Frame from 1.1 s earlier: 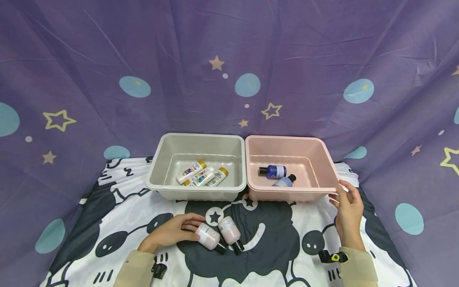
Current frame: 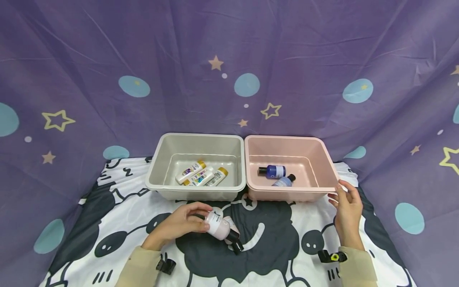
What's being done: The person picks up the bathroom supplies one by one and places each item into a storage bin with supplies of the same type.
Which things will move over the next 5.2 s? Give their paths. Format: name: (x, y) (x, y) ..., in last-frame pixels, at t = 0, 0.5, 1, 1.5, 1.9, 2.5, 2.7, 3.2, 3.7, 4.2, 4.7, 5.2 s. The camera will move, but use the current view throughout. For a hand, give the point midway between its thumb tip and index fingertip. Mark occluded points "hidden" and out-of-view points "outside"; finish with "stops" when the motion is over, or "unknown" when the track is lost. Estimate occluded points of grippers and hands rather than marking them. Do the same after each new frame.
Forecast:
pale pink bottle with black cap: (220, 227) (234, 214) (253, 186) (277, 147) (297, 138) (288, 144) (295, 161) stops
left hand: (205, 217) (217, 206) (235, 180) (261, 150) (279, 138) (280, 141) (278, 138) (274, 139) (253, 180) (231, 207) (222, 217) (224, 221)

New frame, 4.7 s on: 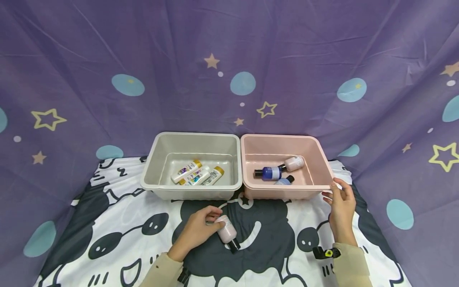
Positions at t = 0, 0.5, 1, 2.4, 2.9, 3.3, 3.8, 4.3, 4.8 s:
pale pink bottle with black cap: (227, 231) (226, 231) (226, 231) (241, 226) (265, 206) (280, 174) (290, 144) (278, 149) (271, 162)
left hand: (218, 216) (221, 220) (221, 222) (230, 214) (250, 194) (264, 163) (277, 135) (270, 139) (273, 137)

